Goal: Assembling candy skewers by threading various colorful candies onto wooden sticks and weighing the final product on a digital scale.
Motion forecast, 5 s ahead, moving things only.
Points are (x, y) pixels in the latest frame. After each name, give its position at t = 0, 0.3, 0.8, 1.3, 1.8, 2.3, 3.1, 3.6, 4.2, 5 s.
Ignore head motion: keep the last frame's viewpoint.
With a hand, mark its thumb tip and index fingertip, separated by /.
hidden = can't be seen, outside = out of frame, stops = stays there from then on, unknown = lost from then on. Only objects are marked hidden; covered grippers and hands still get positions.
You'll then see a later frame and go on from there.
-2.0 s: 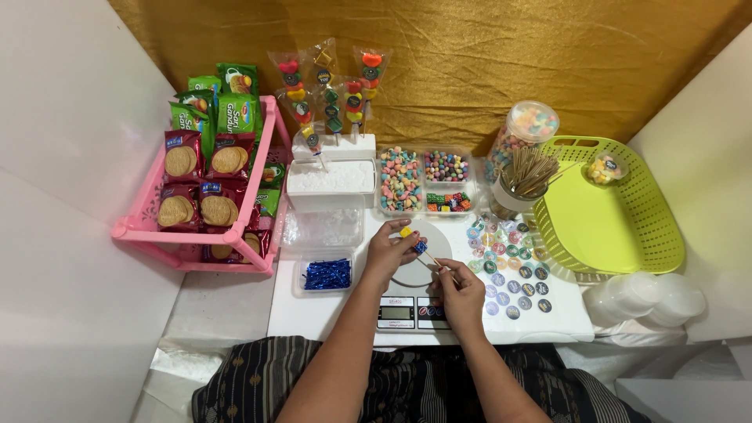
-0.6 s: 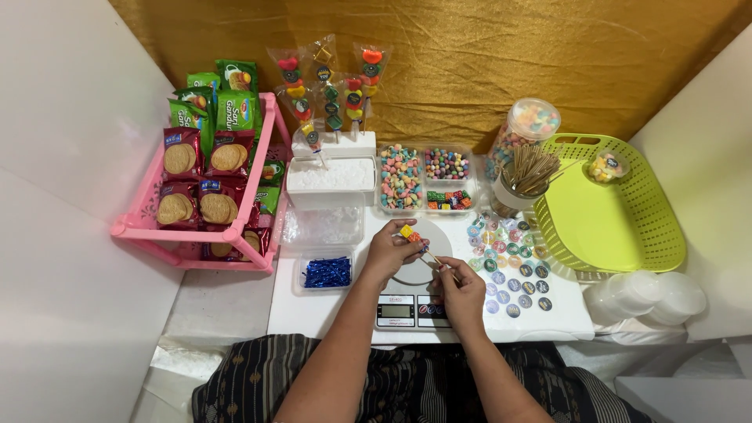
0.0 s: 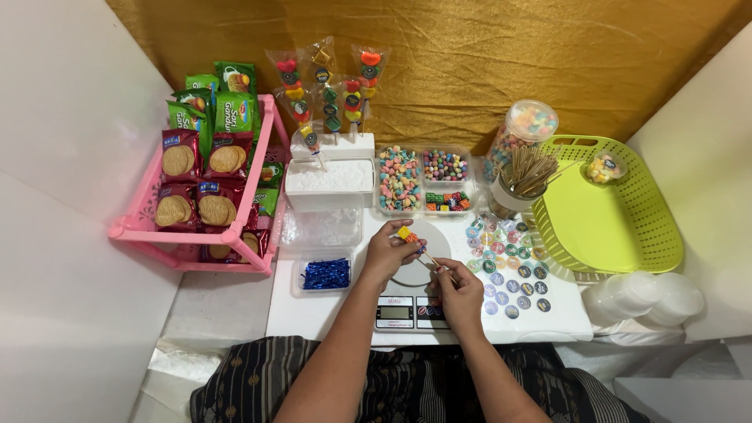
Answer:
small clear plastic bag: hidden hidden hidden hidden hidden hidden hidden hidden (334, 206) (413, 240)
left hand: (421, 245)/(411, 223) (421, 245)/(412, 223) (414, 240)/(412, 221) (413, 235)/(413, 219) (407, 233)/(410, 219) (394, 244)/(392, 226) (382, 258)/(381, 240) (329, 224)/(335, 210) (323, 199)/(325, 196) (397, 249)/(384, 222)
right hand: (440, 268)/(434, 261) (441, 269)/(434, 261) (442, 268)/(436, 261) (442, 268)/(436, 261) (442, 268)/(436, 262) (442, 269)/(435, 262) (439, 273)/(438, 265) (435, 273)/(431, 264) (437, 267)/(431, 259) (466, 256)/(466, 247)

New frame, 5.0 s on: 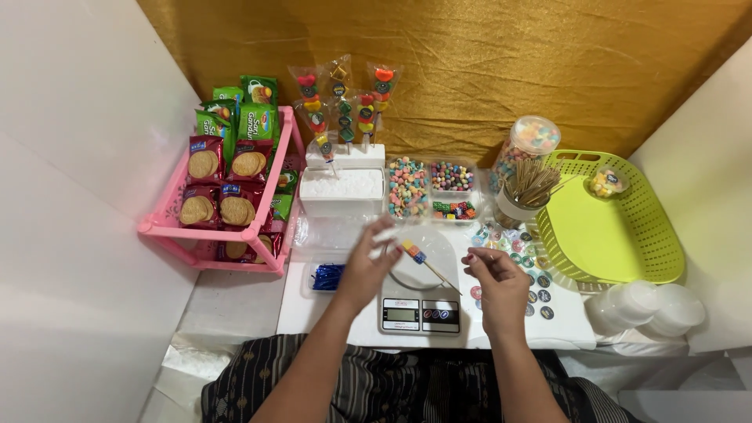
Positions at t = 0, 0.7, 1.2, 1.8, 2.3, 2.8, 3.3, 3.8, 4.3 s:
wooden skewer with yellow, orange and blue cube candies: (417, 255) (417, 255) (418, 254) (416, 255) (410, 257) (409, 251) (399, 242) stops
small clear plastic bag: (421, 241) (424, 259) (371, 245) (359, 229) (381, 239) (418, 260) (417, 256) stops
left hand: (405, 248)/(394, 224) (406, 251)/(403, 245) (360, 242)/(355, 244) (362, 238)/(360, 239) (372, 239)/(367, 236) (407, 258)/(399, 252) (408, 254)/(404, 250) (410, 251)/(408, 247) (413, 249)/(409, 246)
right hand: (471, 259)/(471, 251) (441, 267)/(448, 254) (452, 285)/(455, 282) (452, 288)/(449, 283) (450, 285)/(448, 281) (449, 279)/(449, 275) (449, 276)/(448, 267) (457, 271)/(455, 265) (454, 271)/(450, 263)

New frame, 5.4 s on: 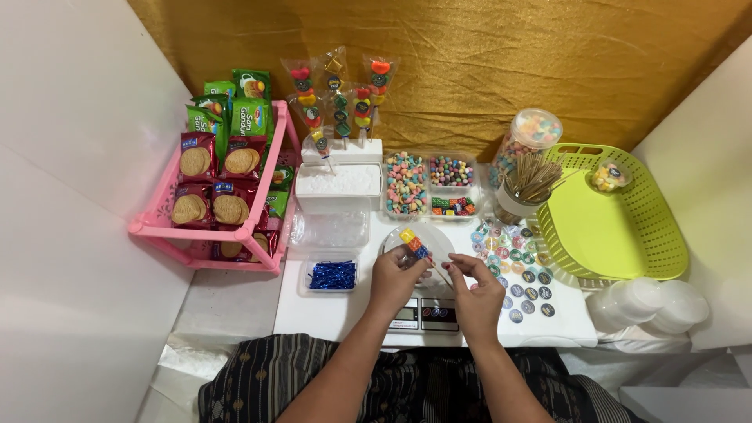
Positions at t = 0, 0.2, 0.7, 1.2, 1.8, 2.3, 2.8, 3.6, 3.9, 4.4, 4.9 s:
wooden skewer with yellow, orange and blue cube candies: (417, 248) (415, 244) (418, 245) (423, 245) (439, 236) (438, 235) (433, 236) (444, 242) (443, 243) (448, 250) (449, 253)
small clear plastic bag: (419, 254) (418, 250) (420, 251) (424, 251) (439, 246) (438, 244) (433, 244) (444, 250) (443, 251) (447, 257) (448, 258)
left hand: (432, 261)/(427, 255) (427, 257)/(425, 251) (428, 258)/(427, 254) (429, 257)/(427, 257) (436, 262)/(432, 260) (437, 259)/(439, 251) (439, 255)/(438, 259) (442, 262)/(441, 261) (443, 263)/(444, 260) (439, 267)/(442, 263) (436, 271)/(444, 269)
right hand: (449, 267)/(449, 257) (440, 267)/(440, 255) (435, 273)/(435, 266) (439, 275)/(437, 272) (446, 271)/(445, 263) (443, 272)/(442, 261) (441, 274)/(440, 262) (445, 265)/(447, 257) (447, 264)/(448, 259) (443, 269)/(442, 265) (447, 274)/(446, 270)

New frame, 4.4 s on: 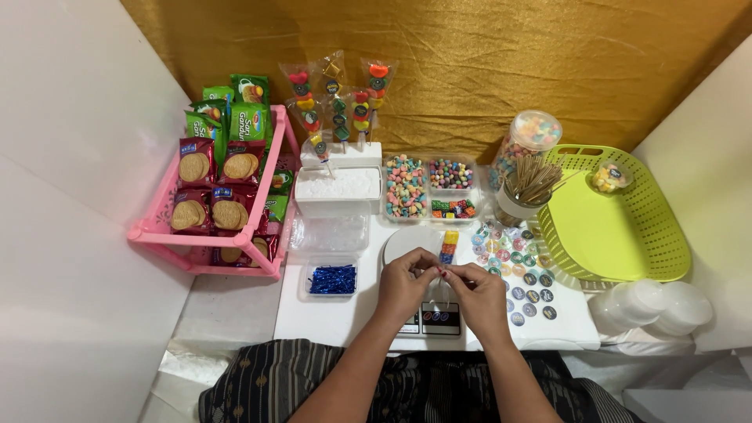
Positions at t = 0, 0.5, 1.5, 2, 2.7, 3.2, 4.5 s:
wooden skewer with yellow, orange and blue cube candies: (448, 253) (449, 255) (453, 253) (462, 250) (465, 250) (463, 249) (450, 253)
left hand: (438, 269)/(441, 265) (436, 274)/(444, 272) (434, 294)/(432, 289) (446, 302)/(434, 272) (423, 279)/(434, 279) (445, 297)/(445, 283) (331, 277)/(339, 271)

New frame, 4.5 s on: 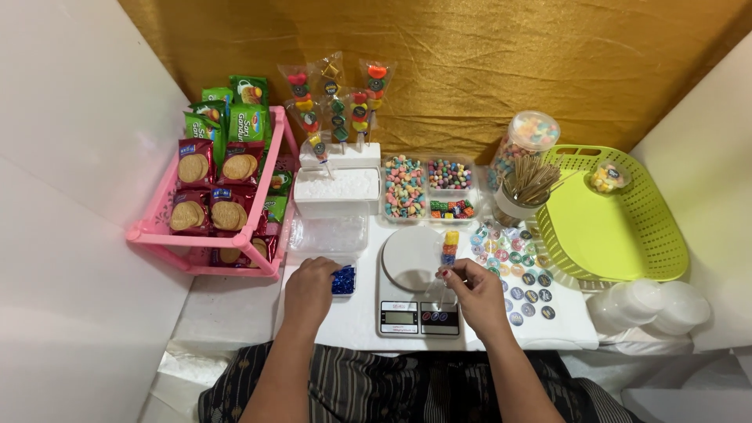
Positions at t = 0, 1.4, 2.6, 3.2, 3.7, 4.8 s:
wooden skewer with yellow, orange and blue cube candies: (449, 254) (426, 258) (428, 257) (429, 256) (430, 255) (420, 260)
small clear plastic bag: (448, 260) (426, 258) (428, 257) (428, 256) (429, 256) (419, 260)
left hand: (330, 278)/(338, 272) (429, 283)/(429, 271) (433, 279)/(432, 272) (434, 281)/(432, 274) (426, 280)/(434, 272) (437, 269)/(428, 263)

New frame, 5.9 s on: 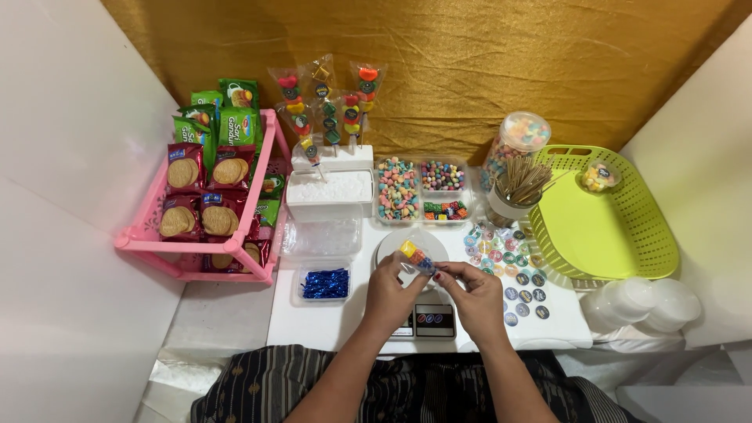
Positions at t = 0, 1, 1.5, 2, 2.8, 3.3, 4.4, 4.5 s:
left hand: (433, 274)/(420, 263) (435, 271)/(430, 265) (417, 255)/(415, 240) (415, 253)/(416, 242) (427, 282)/(426, 277) (429, 284)/(429, 280) (426, 273)/(422, 275) (425, 268)/(423, 273)

